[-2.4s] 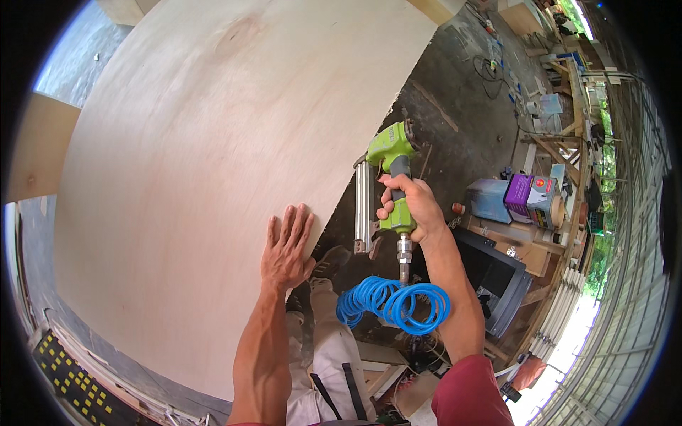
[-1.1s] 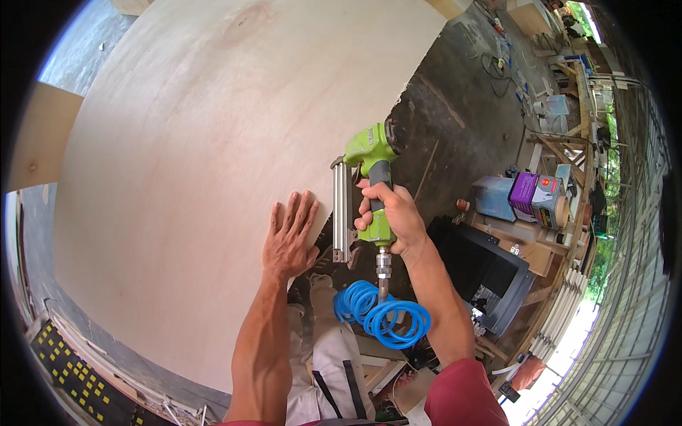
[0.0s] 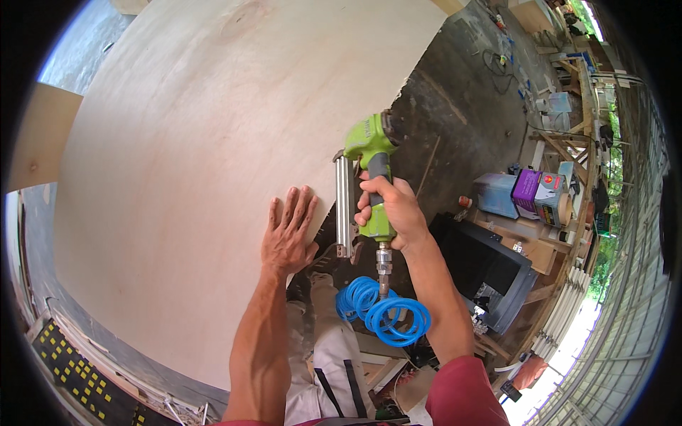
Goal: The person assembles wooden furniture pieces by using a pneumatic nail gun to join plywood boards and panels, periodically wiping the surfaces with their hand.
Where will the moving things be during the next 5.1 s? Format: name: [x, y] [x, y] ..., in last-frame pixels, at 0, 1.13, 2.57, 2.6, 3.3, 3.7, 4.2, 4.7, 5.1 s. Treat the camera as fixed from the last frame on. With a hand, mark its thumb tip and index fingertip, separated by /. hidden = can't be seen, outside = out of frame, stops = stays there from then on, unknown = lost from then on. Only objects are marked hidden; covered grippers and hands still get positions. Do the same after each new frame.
green pneumatic nail gun: [371, 177] [377, 202] [371, 293] [368, 294] [362, 287] [352, 239] [351, 242] [334, 255] [333, 283]
blue coiled air hose: [380, 310] [379, 328] [350, 359] [347, 360] [355, 370] [345, 332] [346, 341] [333, 356] [327, 370]
right hand: [367, 182]/[364, 182] [372, 211]/[365, 203] [362, 303]/[362, 293] [360, 304]/[360, 294] [361, 292]/[358, 294] [350, 233]/[350, 235] [349, 239]/[350, 243] [330, 252]/[330, 255] [330, 283]/[332, 290]

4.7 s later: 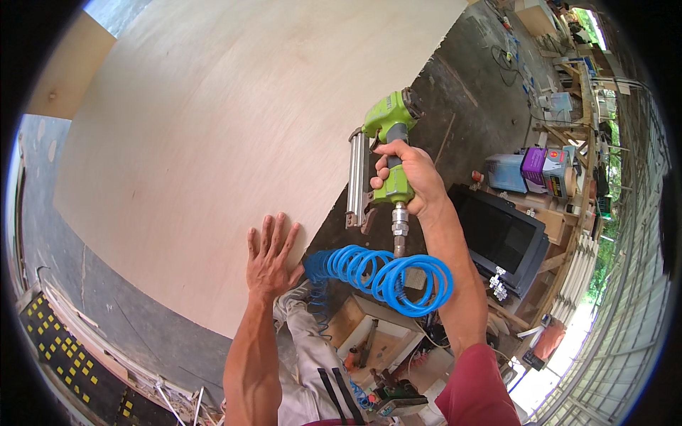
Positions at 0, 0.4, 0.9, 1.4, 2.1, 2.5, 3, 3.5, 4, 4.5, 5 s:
green pneumatic nail gun: [386, 150] [384, 180] [375, 199] [357, 210] [350, 259] [348, 257] [330, 258] [340, 306] [328, 295] [323, 295] [304, 297]
blue coiled air hose: [378, 275] [373, 291] [364, 310] [350, 325] [332, 355] [333, 356] [327, 361] [312, 382] [308, 376] [308, 377] [298, 385]
right hand: [383, 145]/[381, 153] [382, 178]/[381, 190] [370, 206]/[365, 203] [350, 218]/[346, 211] [344, 270]/[341, 258] [340, 269]/[339, 260] [323, 270]/[322, 261] [339, 316]/[335, 300] [325, 303]/[322, 293] [319, 303]/[319, 297] [298, 307]/[300, 301]

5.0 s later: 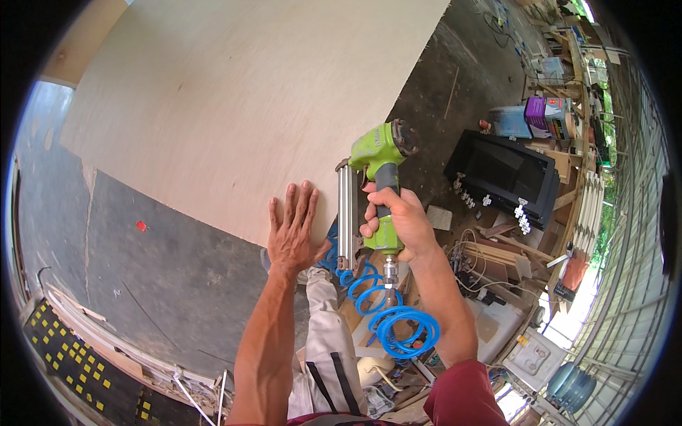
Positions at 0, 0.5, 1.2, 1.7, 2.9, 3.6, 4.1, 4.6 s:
green pneumatic nail gun: [377, 183] [381, 217] [360, 228] [360, 251] [347, 272] [343, 344] [272, 354] [245, 325]
blue coiled air hose: [375, 300] [376, 320] [366, 331] [355, 343] [338, 356] [338, 307] [320, 296] [304, 276]
right hand: [373, 193]/[370, 192] [379, 227]/[372, 219] [356, 244]/[350, 230] [355, 265]/[351, 251] [339, 286]/[339, 278] [328, 349]/[336, 343] [263, 355]/[271, 353] [231, 325]/[238, 325]

